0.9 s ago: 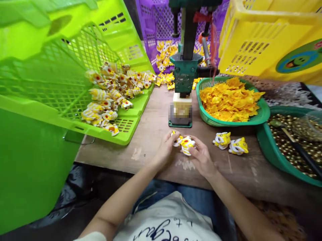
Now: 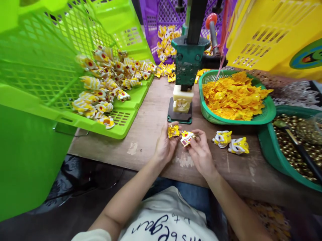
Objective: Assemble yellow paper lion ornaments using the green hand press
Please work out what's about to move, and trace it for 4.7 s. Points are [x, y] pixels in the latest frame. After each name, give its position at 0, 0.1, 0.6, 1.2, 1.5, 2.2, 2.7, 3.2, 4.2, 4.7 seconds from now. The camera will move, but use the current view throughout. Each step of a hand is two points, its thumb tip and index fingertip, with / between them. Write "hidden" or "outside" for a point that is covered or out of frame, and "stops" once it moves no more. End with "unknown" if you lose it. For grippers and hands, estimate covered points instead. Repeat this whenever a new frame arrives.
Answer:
yellow and white lion head base: [187, 138] [188, 138] [186, 139] [183, 144] [184, 145] [178, 141] [181, 146] [180, 150] [184, 143] [186, 143]
yellow and white lion face piece: [174, 131] [172, 131] [173, 132] [177, 134] [181, 134] [178, 131] [181, 136] [182, 141] [184, 134] [185, 134]
yellow lion back piece: hidden hidden hidden hidden hidden [222, 99] [191, 135] [188, 137] [189, 134] [191, 134]
left hand: [165, 119]/[177, 123] [164, 118]/[176, 122] [164, 120]/[176, 124] [172, 126]/[181, 128] [178, 127]/[185, 128] [173, 122]/[183, 121] [179, 125]/[191, 126] [183, 130]/[193, 135] [188, 137]/[185, 124] [189, 139]/[186, 127]
right hand: [191, 138]/[193, 133] [188, 141]/[191, 133] [191, 140]/[186, 132] [180, 148]/[180, 137] [181, 148]/[181, 141] [225, 100]/[220, 99] [196, 133]/[196, 131] [190, 141]/[186, 132] [190, 142]/[192, 129] [190, 141]/[191, 130]

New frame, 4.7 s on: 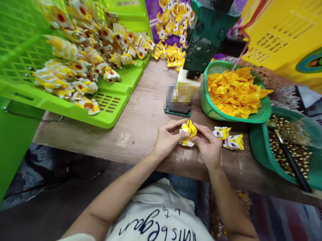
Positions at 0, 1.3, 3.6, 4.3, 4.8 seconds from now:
yellow and white lion head base: [187, 137] [183, 123] [181, 101] stops
yellow and white lion face piece: [186, 128] [183, 113] hidden hidden hidden
yellow lion back piece: [192, 129] [184, 114] hidden hidden hidden
press lever with red knob: hidden hidden [219, 92] [230, 76] hidden
left hand: [191, 133]/[187, 120] [176, 109]/[181, 112] [172, 87]/[177, 84] stops
right hand: [190, 136]/[192, 124] [183, 127]/[190, 113] [174, 125]/[184, 126] [218, 101]/[219, 117] unknown

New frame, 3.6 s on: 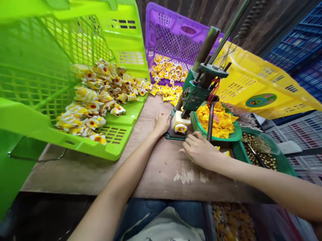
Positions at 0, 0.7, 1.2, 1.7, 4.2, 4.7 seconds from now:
press lever with red knob: [210, 124] [215, 114] hidden hidden hidden hidden
right hand: [180, 149]/[187, 149] [213, 132]/[214, 141] unknown

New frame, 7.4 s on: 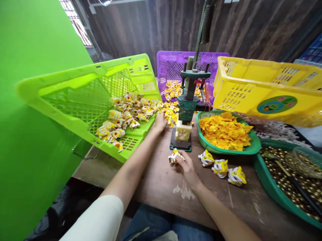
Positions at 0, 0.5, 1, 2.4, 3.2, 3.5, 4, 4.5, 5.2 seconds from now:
yellow and white lion head base: [175, 157] [179, 155] [182, 157] [179, 156] [178, 159] [177, 160] [179, 156] [175, 159] [176, 160]
yellow and white lion face piece: [163, 116] [167, 141] [173, 146] [173, 148] [176, 150] [175, 150] [177, 148] [175, 150] [176, 151]
yellow lion back piece: hidden hidden hidden hidden hidden hidden hidden [222, 132] [194, 175]
left hand: [165, 119]/[166, 116] [169, 140]/[164, 139] [178, 144]/[178, 140] [170, 138]/[178, 143] [174, 141]/[180, 145] [173, 141]/[178, 147] [177, 142]/[180, 143] [174, 144]/[179, 143] [173, 144]/[180, 144]
right hand: [176, 155]/[173, 155] [182, 156]/[178, 149] [182, 160]/[179, 150] [174, 161]/[177, 149] [173, 161]/[176, 153] [173, 163]/[174, 156] [181, 157]/[182, 146] [219, 135]/[220, 135] [195, 181]/[195, 176]

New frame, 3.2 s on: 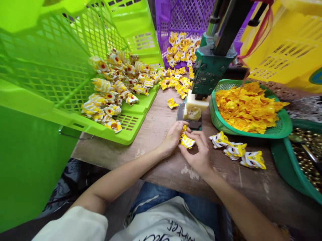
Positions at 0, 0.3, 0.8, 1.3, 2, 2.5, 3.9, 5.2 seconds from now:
yellow and white lion face piece: [184, 131] [183, 132] [186, 129] [183, 131] [184, 132] [186, 131] [189, 135] [191, 135]
yellow lion back piece: hidden hidden hidden [244, 110] [203, 157] [202, 152] [197, 136] [196, 135]
left hand: [183, 122]/[188, 125] [182, 122]/[187, 127] [186, 123]/[188, 123] [182, 124]/[187, 122] [180, 124]/[188, 124] [183, 122]/[193, 127] [190, 132]/[194, 126] [197, 142]/[196, 125]
right hand: [181, 144]/[184, 135] [181, 146]/[183, 139] [191, 140]/[192, 127] [238, 113]/[240, 113] [205, 163]/[204, 157] [201, 155]/[205, 149] [192, 143]/[199, 134] [196, 142]/[197, 135]

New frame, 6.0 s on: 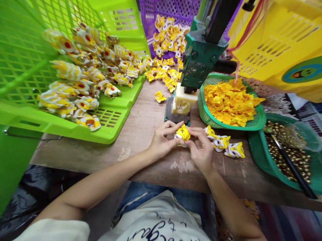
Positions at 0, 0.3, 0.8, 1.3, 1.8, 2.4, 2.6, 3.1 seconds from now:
yellow and white lion head base: [182, 137] [183, 142] [183, 141] [186, 138] [187, 140] [185, 137] [182, 135] [184, 122]
yellow and white lion face piece: [181, 131] [182, 130] [180, 130] [180, 128] [183, 132] [183, 126] [181, 124] [184, 113]
yellow lion back piece: [185, 132] [186, 131] [184, 130] [183, 127] [185, 132] [185, 123] [185, 120] [185, 113]
left hand: [186, 141]/[185, 123] [184, 132]/[184, 122] [184, 135]/[183, 122] [184, 131]/[183, 122] [186, 134]/[186, 129] [182, 128]/[182, 122] [180, 124]/[179, 120] [176, 121]/[178, 113]
right hand: [186, 139]/[185, 133] [187, 136]/[187, 127] [187, 133]/[187, 131] [179, 136]/[185, 125] [182, 136]/[187, 128] [193, 128]/[181, 128] [190, 131]/[177, 128] [179, 125]/[189, 111]

